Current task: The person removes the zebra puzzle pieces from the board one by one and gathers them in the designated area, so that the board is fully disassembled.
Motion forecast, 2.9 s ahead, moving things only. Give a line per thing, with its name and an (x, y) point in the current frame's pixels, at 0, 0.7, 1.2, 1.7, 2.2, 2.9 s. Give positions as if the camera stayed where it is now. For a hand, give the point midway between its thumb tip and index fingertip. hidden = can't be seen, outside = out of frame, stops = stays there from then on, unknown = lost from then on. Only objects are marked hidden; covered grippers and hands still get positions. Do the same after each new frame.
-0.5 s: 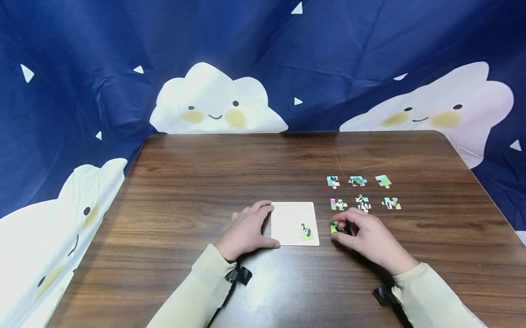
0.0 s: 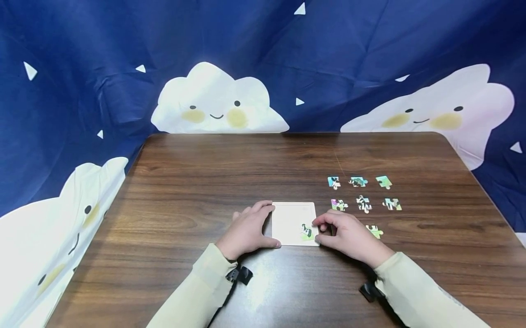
green hind-leg corner puzzle piece: (307, 233) (307, 233) (305, 234) (312, 235) (334, 232) hidden
right hand: (321, 232) (318, 234) (317, 232) (323, 230) (346, 227) unknown

